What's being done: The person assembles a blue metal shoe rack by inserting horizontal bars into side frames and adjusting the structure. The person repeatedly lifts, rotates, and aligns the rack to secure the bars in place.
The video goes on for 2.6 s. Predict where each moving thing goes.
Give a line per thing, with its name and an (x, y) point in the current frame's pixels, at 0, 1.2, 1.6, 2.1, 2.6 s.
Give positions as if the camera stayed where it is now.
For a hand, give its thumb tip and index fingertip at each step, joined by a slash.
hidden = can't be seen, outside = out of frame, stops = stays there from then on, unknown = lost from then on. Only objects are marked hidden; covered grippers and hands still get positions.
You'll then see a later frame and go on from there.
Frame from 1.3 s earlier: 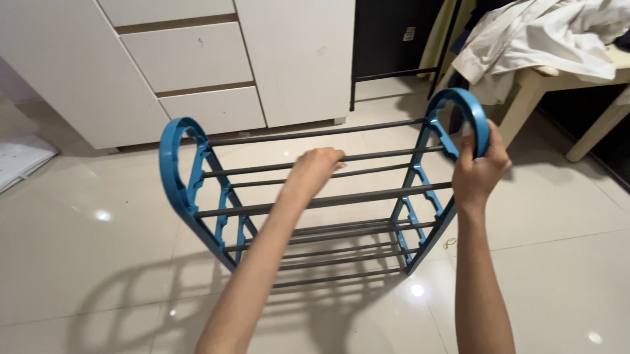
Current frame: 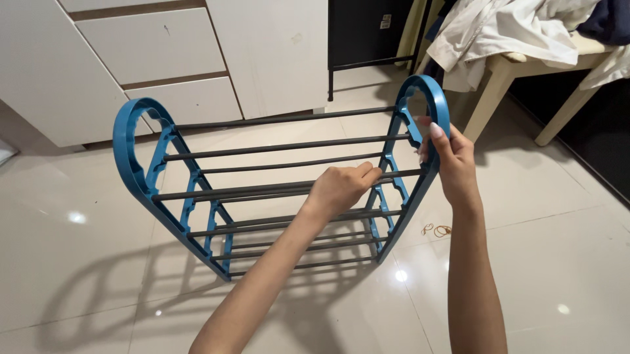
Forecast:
blue shoe rack with dark metal bars: (287, 185) (283, 184) (287, 180) (274, 181) (273, 177)
left hand: (370, 179)/(370, 174) (368, 182)/(349, 181) (375, 182)/(357, 179) (389, 178)/(384, 170) (391, 183)/(380, 177)
right hand: (433, 127)/(420, 122) (417, 154)/(413, 162) (417, 158)/(417, 169) (405, 167)/(404, 166) (426, 158)/(395, 159)

